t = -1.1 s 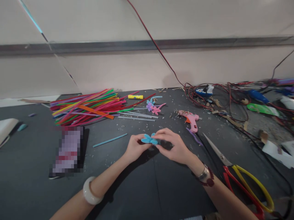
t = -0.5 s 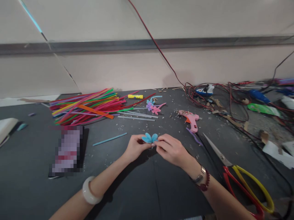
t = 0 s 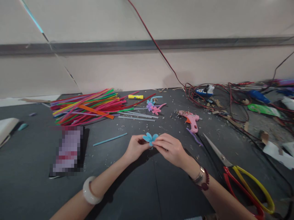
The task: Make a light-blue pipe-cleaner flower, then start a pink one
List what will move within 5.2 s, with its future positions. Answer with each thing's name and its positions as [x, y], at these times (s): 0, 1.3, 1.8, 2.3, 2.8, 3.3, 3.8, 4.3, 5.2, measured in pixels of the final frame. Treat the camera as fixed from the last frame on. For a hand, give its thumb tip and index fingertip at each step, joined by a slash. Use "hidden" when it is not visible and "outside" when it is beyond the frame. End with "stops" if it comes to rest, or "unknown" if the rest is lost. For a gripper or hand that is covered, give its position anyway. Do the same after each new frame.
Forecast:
light-blue pipe-cleaner flower: [150, 139] [150, 140] [149, 138] [153, 147] [155, 142] [156, 139] [154, 139] [155, 136] [152, 136]
left hand: [155, 145]/[153, 145] [153, 144]/[154, 143] [153, 142]/[154, 142] [158, 152]/[156, 153] [155, 145]/[162, 147] [153, 140]/[156, 135] [153, 139]/[154, 139] [154, 139]/[156, 136] [153, 140]/[153, 139]
right hand: [156, 146]/[151, 145] [155, 142]/[154, 143] [157, 142]/[154, 139] [156, 152]/[155, 153] [157, 144]/[157, 145] [158, 140]/[158, 140] [155, 142]/[156, 142] [157, 139]/[157, 140] [157, 142]/[151, 143]

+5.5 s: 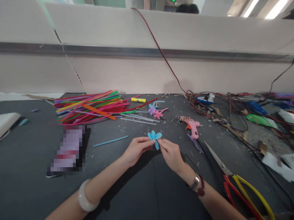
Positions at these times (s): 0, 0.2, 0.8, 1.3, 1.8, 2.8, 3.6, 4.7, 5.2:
light-blue pipe-cleaner flower: [155, 139] [155, 139] [155, 140] [155, 141] [155, 142] [155, 143] [150, 152] [156, 141] [156, 141]
left hand: [154, 141]/[156, 141] [154, 141]/[156, 140] [151, 138]/[153, 132] [153, 139]/[152, 137] [153, 141]/[152, 139] [153, 140]/[154, 138] [152, 145]/[154, 144] [157, 148]/[156, 152] [158, 151]/[162, 145]
right hand: [160, 145]/[152, 142] [161, 144]/[152, 140] [160, 144]/[152, 142] [158, 146]/[151, 146] [158, 147]/[152, 146] [160, 146]/[153, 146] [154, 152]/[150, 158] [160, 145]/[155, 148] [160, 147]/[155, 149]

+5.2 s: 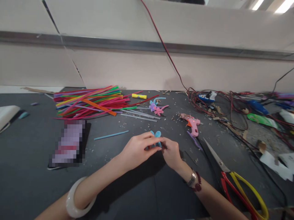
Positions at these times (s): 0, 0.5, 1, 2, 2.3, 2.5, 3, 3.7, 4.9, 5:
left hand: [158, 147]/[162, 141] [158, 147]/[158, 145] [154, 138]/[153, 140] [158, 142]/[157, 144] [158, 140]/[157, 141] [158, 140]/[156, 139] [152, 133]/[154, 129] [154, 136]/[150, 135] [155, 137]/[152, 131] [154, 137]/[152, 133]

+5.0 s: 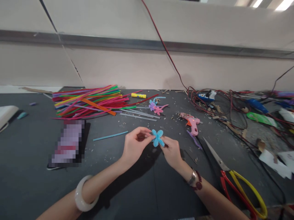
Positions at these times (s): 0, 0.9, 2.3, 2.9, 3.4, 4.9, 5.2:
left hand: [154, 136]/[151, 132] [156, 140]/[156, 135] [155, 142]/[154, 137] [154, 142]/[152, 134] [153, 143]/[150, 135] [153, 136]/[153, 133] [156, 145]/[160, 143]

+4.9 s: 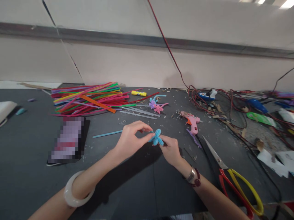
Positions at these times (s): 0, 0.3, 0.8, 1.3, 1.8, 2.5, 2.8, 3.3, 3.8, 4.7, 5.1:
left hand: [154, 134]/[153, 131] [156, 143]/[160, 141] [157, 147]/[162, 144] [156, 146]/[162, 142] [158, 146]/[162, 142] [154, 140]/[159, 135] [155, 135]/[157, 135] [155, 137]/[156, 137] [156, 140]/[156, 139] [138, 130]/[140, 127] [152, 137]/[152, 136]
right hand: [158, 142]/[155, 147] [159, 141]/[157, 145] [159, 143]/[153, 143] [158, 141]/[151, 139] [158, 142]/[154, 144] [160, 140]/[156, 144] [160, 137]/[156, 139] [160, 138]/[156, 142] [159, 140]/[158, 148] [158, 141]/[152, 144] [157, 142]/[155, 149]

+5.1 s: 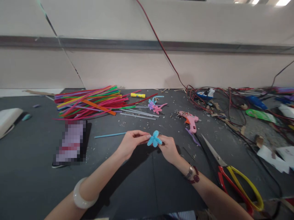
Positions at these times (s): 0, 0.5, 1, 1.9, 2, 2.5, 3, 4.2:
light-blue pipe-cleaner flower: [154, 139] [154, 137] [152, 140] [150, 144] [150, 144] [151, 146] [152, 144] [149, 140]
left hand: [150, 137]/[150, 136] [153, 143]/[151, 138] [152, 144]/[148, 131] [152, 149]/[158, 149] [152, 150]/[158, 150] [150, 152]/[157, 151] [152, 152]/[159, 148] [151, 148]/[155, 144]
right hand: [156, 141]/[154, 148] [157, 140]/[155, 145] [156, 142]/[154, 148] [154, 146]/[152, 152] [154, 146]/[152, 152] [155, 146]/[152, 152] [156, 147]/[154, 152] [153, 147]/[150, 153]

